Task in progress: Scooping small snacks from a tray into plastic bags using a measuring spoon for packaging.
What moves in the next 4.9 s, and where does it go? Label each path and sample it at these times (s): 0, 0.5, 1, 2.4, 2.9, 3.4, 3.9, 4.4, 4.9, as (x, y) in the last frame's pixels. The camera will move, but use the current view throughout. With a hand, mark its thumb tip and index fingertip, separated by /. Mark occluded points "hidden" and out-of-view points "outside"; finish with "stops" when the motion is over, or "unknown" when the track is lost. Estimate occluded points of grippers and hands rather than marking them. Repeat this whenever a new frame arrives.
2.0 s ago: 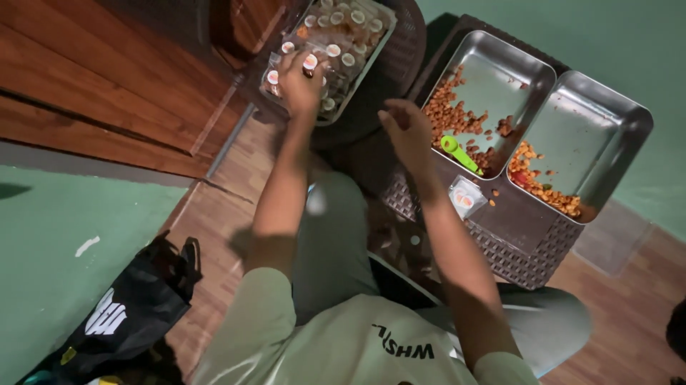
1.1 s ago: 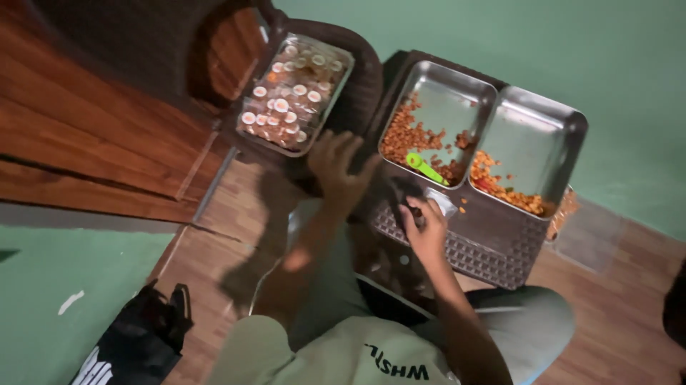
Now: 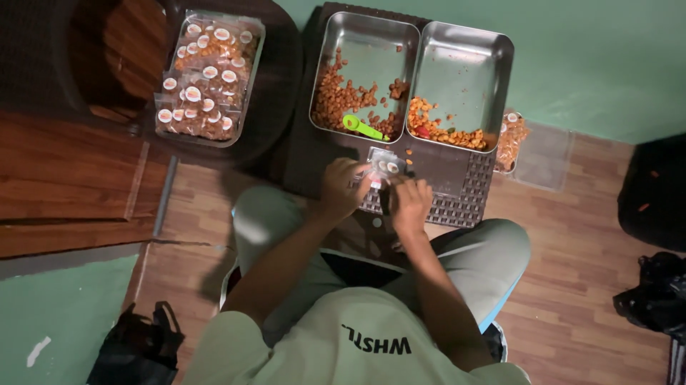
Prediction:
left hand: (373, 173)/(370, 167) (383, 193)/(376, 190) (375, 180)/(378, 185) (378, 186)/(375, 183) (377, 187)/(373, 181) (379, 188)/(376, 183) (369, 187)/(367, 186) (362, 184)/(357, 185) (369, 182)/(362, 168)
right hand: (390, 186)/(393, 192) (386, 194)/(388, 194) (379, 184)/(383, 185) (379, 190)/(382, 194) (376, 191)/(385, 190) (375, 190)/(378, 185) (377, 189)/(381, 190) (370, 186)/(370, 187) (378, 181)/(384, 180)

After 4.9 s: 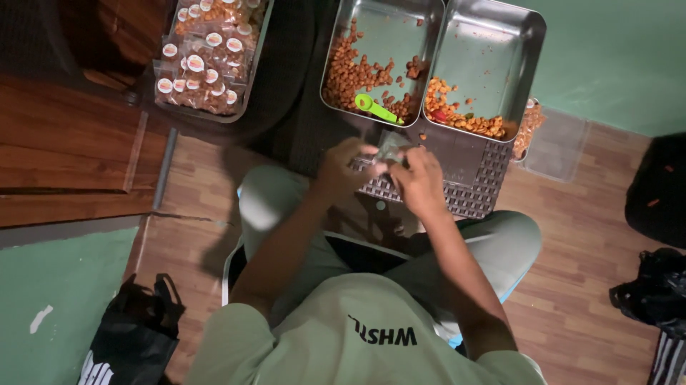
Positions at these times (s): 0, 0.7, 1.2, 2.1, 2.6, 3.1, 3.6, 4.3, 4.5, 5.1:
small clear plastic bag with round sticker: (390, 152) (390, 149) (388, 149) (375, 142) (368, 140) (368, 142) (350, 120) (337, 107) (333, 103) (329, 98)
green plastic measuring spoon: (376, 108) (376, 108) (376, 108) (376, 108) (376, 108) (376, 108) (373, 105) (380, 93) (391, 85) (370, 91)
left hand: (383, 167)/(375, 151) (385, 169)/(380, 145) (377, 165)/(375, 145) (389, 151)/(385, 126) (382, 144)/(382, 123) (386, 150)/(385, 122) (371, 127)/(360, 101) (356, 111)/(343, 86) (348, 111)/(336, 81) (344, 103)/(328, 76)
right hand: (391, 166)/(397, 165) (393, 158)/(396, 155) (388, 159)/(393, 152) (389, 141)/(385, 135) (374, 133)/(369, 135) (378, 133)/(368, 140) (385, 112)/(388, 106) (407, 119)/(406, 121) (411, 103)/(407, 107) (387, 95)/(378, 88)

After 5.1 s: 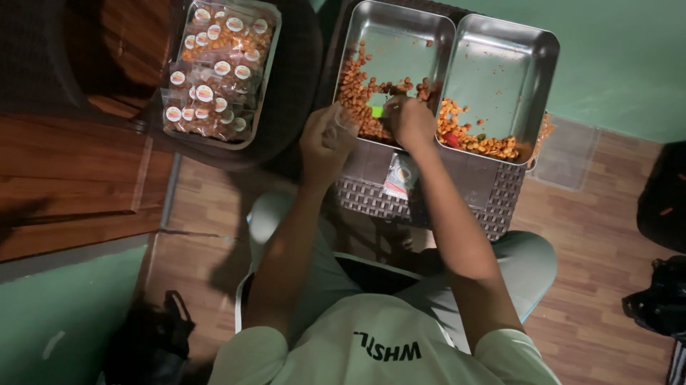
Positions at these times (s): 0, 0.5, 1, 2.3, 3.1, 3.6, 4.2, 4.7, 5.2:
small clear plastic bag with round sticker: (341, 127) (342, 125) (368, 106) (381, 106) (384, 110) (387, 110) stops
green plastic measuring spoon: (379, 111) (380, 114) (411, 110) (407, 96) (403, 100) (401, 98) stops
left hand: (356, 132)/(340, 105) (362, 131)/(344, 104) (388, 118)/(375, 84) (395, 130)/(389, 82) (392, 118)/(397, 96) (389, 117)/(396, 96) (387, 114)/(397, 100) (381, 107)/(395, 102) (386, 113)/(396, 104)
right hand: (397, 115)/(388, 109) (395, 112)/(389, 111) (433, 118)/(421, 114) (425, 84)/(419, 81) (419, 96)/(413, 81) (424, 91)/(410, 83) (419, 85)/(412, 81) (425, 85)/(413, 80) (427, 84)/(416, 78)

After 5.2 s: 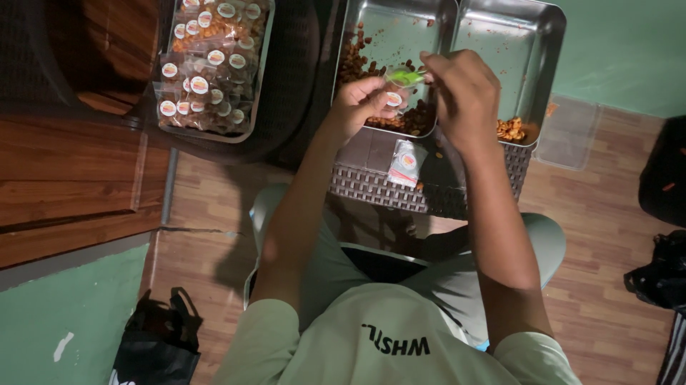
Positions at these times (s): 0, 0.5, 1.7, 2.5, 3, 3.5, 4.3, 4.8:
small clear plastic bag with round sticker: (397, 92) (395, 93) (391, 91) (378, 85) (380, 85) (376, 85) (352, 75) (331, 60)
green plastic measuring spoon: (408, 77) (405, 79) (401, 76) (428, 84) (434, 86) (425, 92) (416, 84) (404, 65)
left hand: (392, 98)/(401, 88) (385, 93)/(399, 90) (385, 91)/(397, 91) (381, 85)/(387, 73) (381, 86)/(388, 79) (394, 103)/(384, 62) (368, 84)/(361, 57) (347, 74)/(332, 41)
right hand: (435, 65)/(424, 60) (430, 69)/(417, 67) (445, 72)/(420, 75) (461, 94)/(460, 85) (465, 98)/(465, 89) (454, 99)/(458, 88) (433, 86)/(439, 81) (425, 65)/(419, 57)

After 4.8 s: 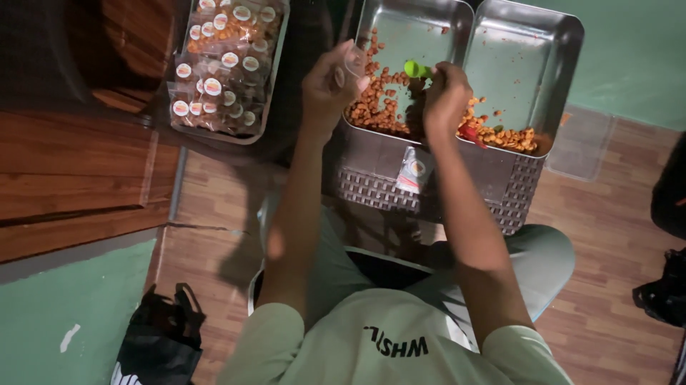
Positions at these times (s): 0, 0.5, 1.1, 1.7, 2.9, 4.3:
small clear plastic bag with round sticker: (349, 65) (345, 65) (359, 78) (375, 85) (381, 87) (366, 75)
green plastic measuring spoon: (421, 72) (390, 85) (411, 78) (425, 76) (414, 76) (439, 81)
left hand: (365, 80)/(351, 46) (360, 76)/(347, 42) (372, 86)/(370, 61) (395, 100)/(386, 64) (403, 103)/(394, 65) (382, 81)/(388, 59)
right hand: (442, 73)/(436, 64) (402, 77)/(401, 80) (433, 80)/(427, 77) (450, 69)/(444, 68) (426, 70)/(425, 60) (465, 85)/(465, 76)

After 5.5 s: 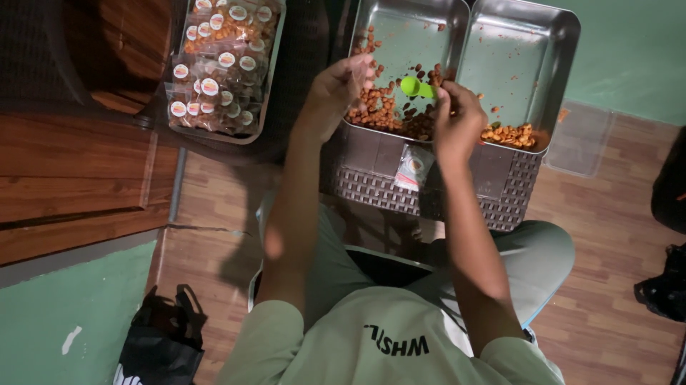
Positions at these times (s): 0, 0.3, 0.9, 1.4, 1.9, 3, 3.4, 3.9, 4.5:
small clear plastic bag with round sticker: (357, 77) (352, 76) (352, 80) (356, 80) (371, 90) (377, 92) stops
green plastic measuring spoon: (422, 90) (417, 92) (388, 92) (401, 87) (426, 83) (417, 86) (417, 85) (411, 86) (409, 85)
left hand: (362, 76)/(369, 58) (362, 85)/(361, 55) (369, 94)/(361, 61) (369, 95)/(367, 63) (390, 104)/(381, 70) (403, 112)/(390, 71) (403, 115)/(391, 73) (405, 115)/(393, 74) (401, 110)/(393, 70)
right hand: (442, 91)/(444, 83) (434, 89)/(431, 81) (405, 87)/(399, 85) (423, 91)/(416, 85) (453, 79)/(448, 78) (437, 78)/(436, 74) (435, 75)/(435, 72) (425, 75)/(425, 70) (423, 78)/(424, 75)

